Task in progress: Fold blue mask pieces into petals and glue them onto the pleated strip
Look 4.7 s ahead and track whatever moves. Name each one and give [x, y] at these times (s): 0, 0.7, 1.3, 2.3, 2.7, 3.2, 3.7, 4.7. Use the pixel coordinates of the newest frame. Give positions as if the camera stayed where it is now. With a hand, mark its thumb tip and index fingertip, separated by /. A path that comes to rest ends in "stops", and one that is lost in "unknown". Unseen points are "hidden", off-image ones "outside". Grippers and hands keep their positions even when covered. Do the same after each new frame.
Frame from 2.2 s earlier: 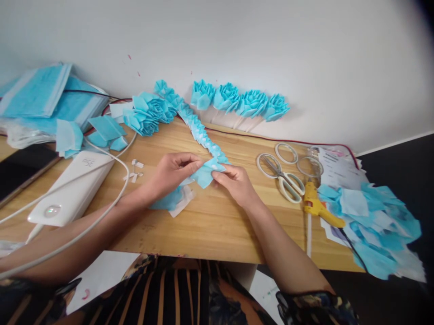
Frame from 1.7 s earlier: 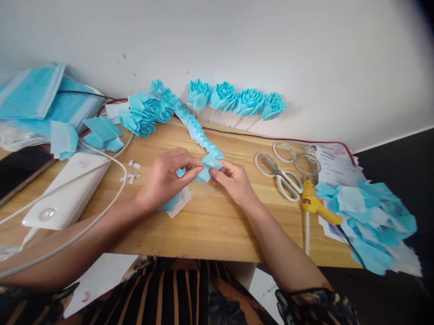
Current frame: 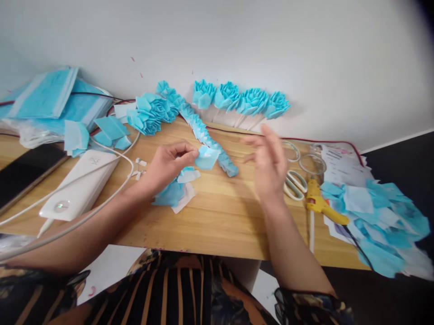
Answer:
blue square mask piece: [207, 158] [237, 155] [236, 156] [193, 160] [192, 168] [192, 175] [194, 164] [185, 180]
bunch of blue and white mask pieces: [176, 191] [176, 191] [185, 175] [163, 166] [176, 183] [232, 167] [234, 181] [187, 226]
left hand: [200, 153]/[196, 161] [195, 148]/[199, 142] [185, 186]/[194, 174] [170, 157]/[166, 163] [183, 175]/[188, 168] [178, 172]/[183, 167] [192, 162]/[194, 147] [186, 230]/[195, 221]
right hand: [261, 146]/[264, 127] [247, 151]/[250, 134] [248, 149]/[251, 138] [198, 190]/[200, 149] [166, 214]/[149, 182] [228, 160]/[225, 146] [229, 177]/[225, 156] [186, 167]/[179, 160]

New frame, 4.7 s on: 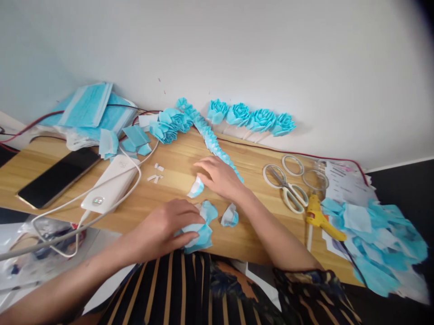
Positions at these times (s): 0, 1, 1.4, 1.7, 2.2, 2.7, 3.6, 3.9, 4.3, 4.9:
blue square mask piece: [197, 187] [256, 118] [274, 141] [265, 149] [245, 157] [237, 159] [229, 166] [228, 164] [227, 161] [224, 157]
bunch of blue and white mask pieces: [199, 227] [203, 213] [200, 207] stops
left hand: [198, 231]/[206, 225] [194, 212]/[198, 210] [199, 194]/[207, 185] [223, 193]/[229, 188] [230, 164]/[226, 164] [239, 156]/[229, 160] [228, 162]/[221, 163] [228, 161]/[220, 163] [226, 158]/[217, 159] [223, 154]/[217, 156]
right hand: [199, 175]/[193, 168] [260, 128]/[260, 130] [279, 151]/[279, 150] [270, 159]/[269, 156] [249, 164]/[247, 162] [243, 166]/[242, 157] [235, 166]/[237, 170] [238, 165]/[238, 162] [270, 143]/[282, 126] [240, 132]/[241, 116]

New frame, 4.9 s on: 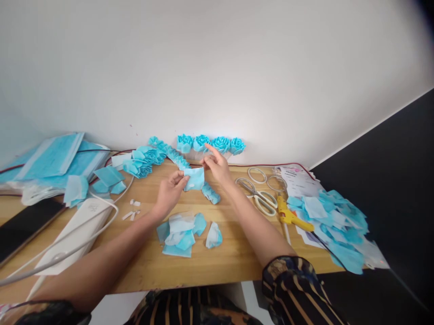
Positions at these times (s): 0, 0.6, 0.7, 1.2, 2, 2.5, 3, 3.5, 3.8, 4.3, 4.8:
left hand: [193, 176]/[189, 179] [190, 174]/[187, 177] [189, 173]/[186, 176] [193, 178]/[191, 180] [195, 178]/[192, 186] [191, 176]/[190, 183] [197, 182]/[193, 168] [193, 181]/[193, 168] [192, 176]/[193, 189] stops
right hand: [204, 156]/[204, 144] [193, 152]/[189, 147] [200, 155]/[192, 157] [201, 181]/[202, 185] [206, 178]/[205, 186] [200, 184]/[198, 185] [203, 181]/[202, 180] stops

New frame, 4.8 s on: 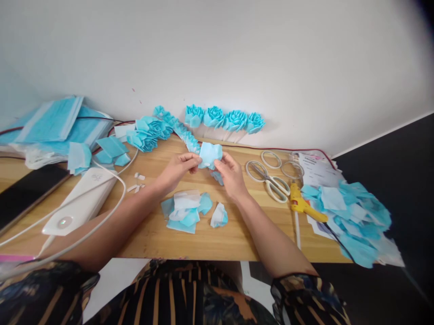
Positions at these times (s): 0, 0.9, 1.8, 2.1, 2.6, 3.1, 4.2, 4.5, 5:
blue square mask piece: [210, 155] [201, 156] [214, 160] [211, 155] [210, 153] stops

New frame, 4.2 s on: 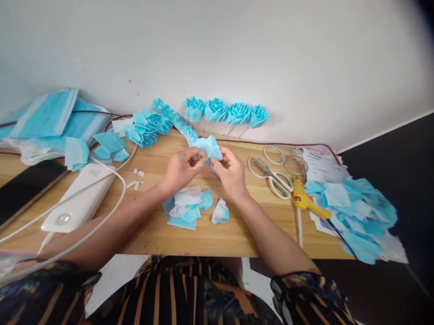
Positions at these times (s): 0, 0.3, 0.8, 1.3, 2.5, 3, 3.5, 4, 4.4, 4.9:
left hand: [203, 161]/[203, 164] [206, 158]/[204, 161] [203, 160]/[202, 164] [205, 158]/[203, 160] [202, 152]/[198, 155] [206, 153]/[202, 159] [212, 158]/[208, 163] [207, 158]/[198, 166] [209, 158]/[202, 165] [203, 143]/[197, 151]
right hand: [210, 159]/[210, 148] [210, 158]/[211, 147] [209, 160]/[208, 150] [209, 158]/[212, 147] [218, 153]/[219, 146] [206, 161]/[224, 132] [208, 161]/[222, 132] [214, 160]/[209, 139] [213, 160]/[204, 139] [216, 156]/[225, 130]

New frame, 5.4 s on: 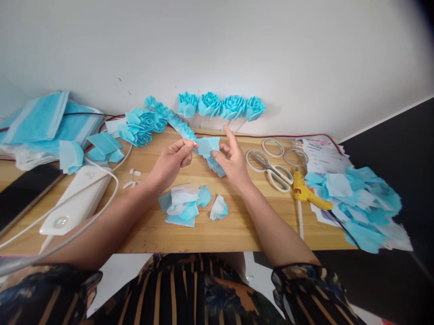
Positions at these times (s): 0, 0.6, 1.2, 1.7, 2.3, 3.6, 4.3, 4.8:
blue square mask piece: [207, 146] [207, 149] [211, 147] [211, 146] [211, 147] [209, 152] [210, 159] [208, 156]
left hand: [198, 140]/[198, 150] [199, 142]/[195, 152] [193, 144]/[196, 152] [185, 140]/[177, 161] [186, 154]/[187, 155] [207, 154]/[202, 160] [203, 156]/[199, 163] [203, 160]/[194, 168]
right hand: [211, 150]/[222, 125] [210, 154]/[220, 125] [212, 152]/[220, 127] [212, 151]/[220, 127] [211, 152]/[218, 128] [215, 159]/[206, 137] [225, 146]/[213, 140] [214, 154]/[214, 157]

